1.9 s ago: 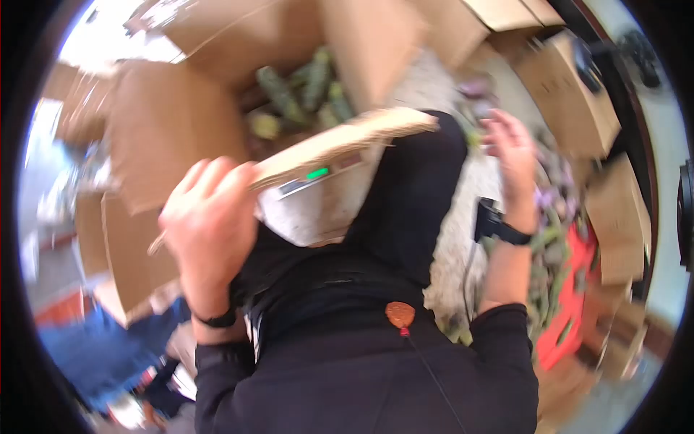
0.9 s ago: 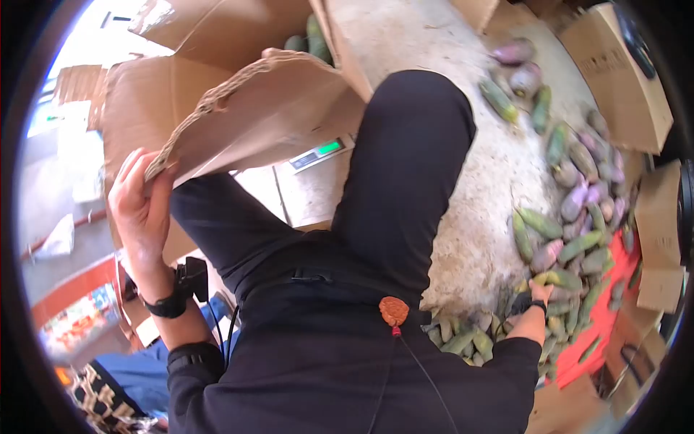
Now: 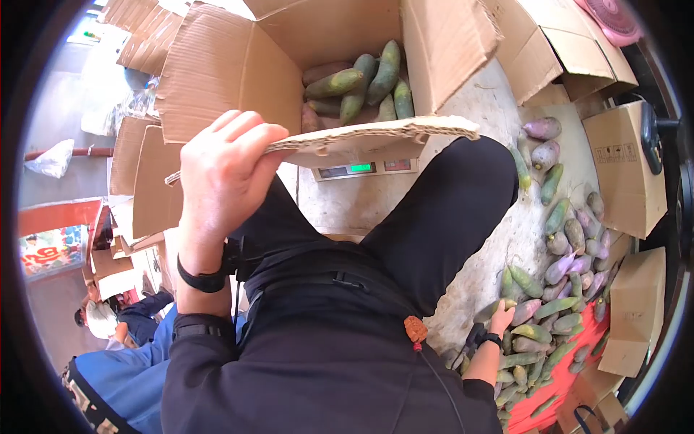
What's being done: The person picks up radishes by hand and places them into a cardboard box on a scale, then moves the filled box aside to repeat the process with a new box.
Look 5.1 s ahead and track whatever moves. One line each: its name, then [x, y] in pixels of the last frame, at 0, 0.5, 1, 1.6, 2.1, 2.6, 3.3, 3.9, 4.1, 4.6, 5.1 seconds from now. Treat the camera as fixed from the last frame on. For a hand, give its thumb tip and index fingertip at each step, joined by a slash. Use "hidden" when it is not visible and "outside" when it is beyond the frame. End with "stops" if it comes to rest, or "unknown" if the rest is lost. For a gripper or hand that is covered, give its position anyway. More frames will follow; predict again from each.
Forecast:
dark green radish: [490, 311] [616, 149] hidden hidden hidden hidden hidden hidden hidden hidden hidden
thick green radish with yellowish tip: hidden hidden hidden hidden hidden hidden [425, 354] [508, 286] [589, 234] [374, 25] [378, 106]
left hand: [281, 150]/[277, 137] [275, 157]/[270, 143] [275, 155]/[269, 143] [270, 149]/[267, 137] [261, 132]/[254, 116] [264, 127]/[262, 110] [284, 139]/[281, 129] [288, 148]/[275, 144] [282, 148]/[266, 149] [283, 146]/[271, 136] [290, 146]/[277, 135]
right hand: [501, 302]/[510, 301] [662, 218]/[658, 167] [554, 142]/[565, 120] [450, 284]/[450, 281] [451, 304]/[452, 302] [454, 371]/[458, 371] [429, 361]/[443, 356] [523, 298]/[539, 290] [616, 278]/[636, 272] outside [530, 222]/[540, 210]

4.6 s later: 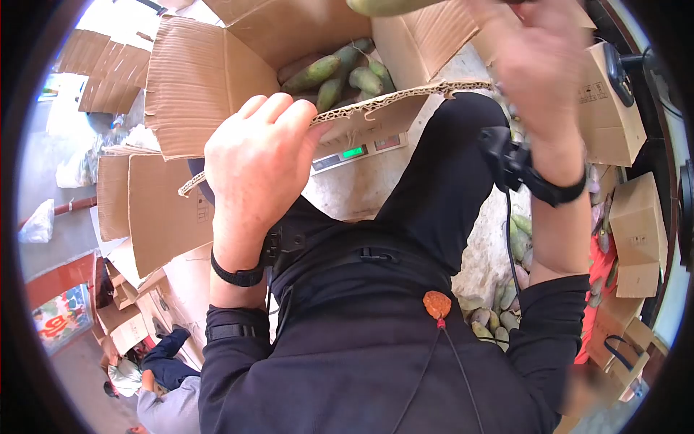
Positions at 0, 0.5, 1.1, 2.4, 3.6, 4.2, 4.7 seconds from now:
thick green radish with yellowish tip: [396, 4] [376, 74] stops
curved pale grey-green radish: hidden hidden [472, 302] [467, 304] [525, 194] [351, 31] hidden
left hand: [317, 124]/[303, 116] [326, 123]/[311, 113] [300, 109]/[288, 91] [305, 116]/[308, 101] [325, 123]/[314, 115] [324, 126]/[313, 118] [300, 105]/[291, 89]
right hand: outside [528, 166]/[534, 154] [471, 313]/[474, 311] [439, 300]/[451, 296] [538, 208]/[533, 204] [573, 64]/[569, 38] [505, 296]/[505, 293]

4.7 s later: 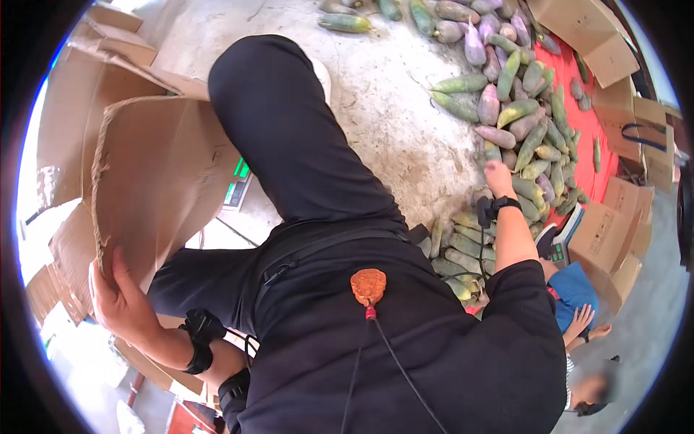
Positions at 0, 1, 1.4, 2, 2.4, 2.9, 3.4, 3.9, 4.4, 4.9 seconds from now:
open cardboard box with printed symbols: [158, 349] [158, 349] [158, 349] [158, 349] [158, 349] [158, 349] [158, 349] [158, 349] [156, 351] [140, 344]
long slender pale green radish: hidden hidden hidden outside [279, 1] [178, 77] [184, 104] stops
left hand: [109, 254]/[101, 248] [114, 255]/[105, 246] [116, 251]/[106, 252] [117, 256]/[111, 261] [122, 259]/[113, 264] [118, 270]/[113, 275] [99, 325]/[74, 318] [124, 354]/[114, 365] [188, 375]/[190, 377] [146, 352]/[150, 350]
right hand: [486, 167]/[485, 164] [431, 231]/[434, 226] [435, 235]/[437, 228] outside unknown

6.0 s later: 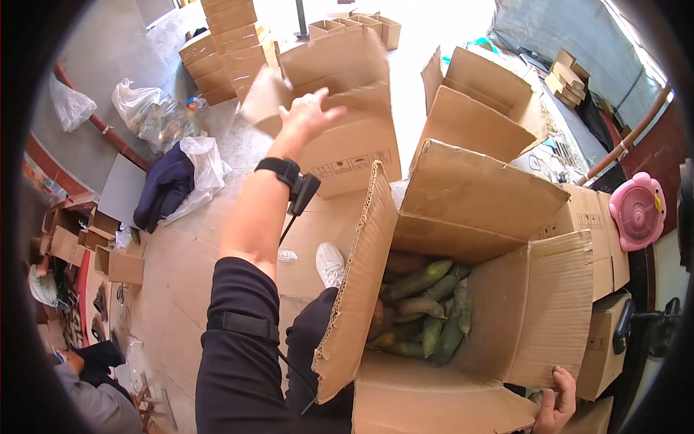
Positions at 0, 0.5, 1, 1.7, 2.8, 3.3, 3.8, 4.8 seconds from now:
large open cardboard box with ragged flap: [445, 298] [445, 298] [445, 298] [445, 298] [436, 276] [325, 217] [209, 337] [242, 371]
open cardboard box with printed symbols: [331, 114] [356, 118] stops
left hand: [340, 114]/[324, 90] [328, 137]/[329, 140] [352, 174]/[342, 145] [378, 341]/[379, 292] [339, 236]/[334, 233] [178, 215]/[186, 218] [157, 399]/[141, 379] unknown

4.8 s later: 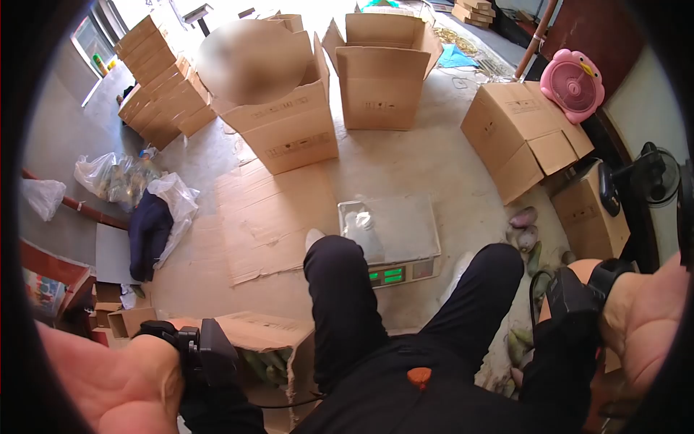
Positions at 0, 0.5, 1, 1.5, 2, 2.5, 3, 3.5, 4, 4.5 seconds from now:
open cardboard box with printed symbols: [276, 109] [276, 109] [276, 109] [276, 109] [287, 93] [310, 108] [348, 127] [368, 131] [409, 164] [435, 184]
right hand: [625, 203]/[596, 119] [601, 123]/[597, 85] [575, 159]/[578, 134] [420, 221]/[416, 209] [428, 224]/[425, 210] [434, 226]/[432, 211] [446, 232]/[445, 217] [450, 237]/[449, 223] [484, 228]/[488, 218] [545, 264]/[547, 251]

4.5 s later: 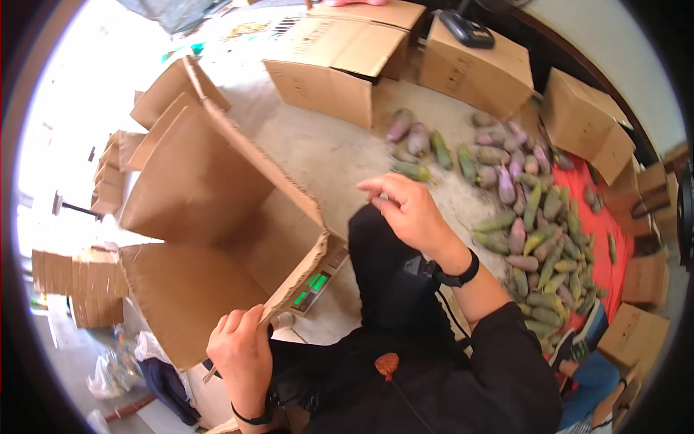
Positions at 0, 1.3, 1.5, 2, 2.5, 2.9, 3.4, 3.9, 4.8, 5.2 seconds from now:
open cardboard box with printed symbols: [228, 222] [233, 243] stops
stout dusty green radish: hidden [434, 320] [434, 320] [434, 320] [432, 314] [432, 314] [449, 274] [392, 182] hidden hidden
left hand: [261, 321]/[258, 312] [265, 307]/[251, 297] [265, 307]/[248, 298] [268, 303]/[250, 295] [259, 305]/[244, 296] [262, 307]/[248, 296] [266, 324]/[252, 307] [248, 352]/[238, 341] [237, 340]/[232, 340] [231, 336]/[227, 328]
right hand: [381, 203]/[365, 191] [458, 327]/[458, 322] [459, 328]/[459, 323] [464, 342]/[463, 337] [430, 323]/[434, 307] [427, 321]/[433, 310] [454, 276]/[461, 263] [448, 188]/[466, 125] [460, 251]/[459, 248] [471, 346]/[472, 340]

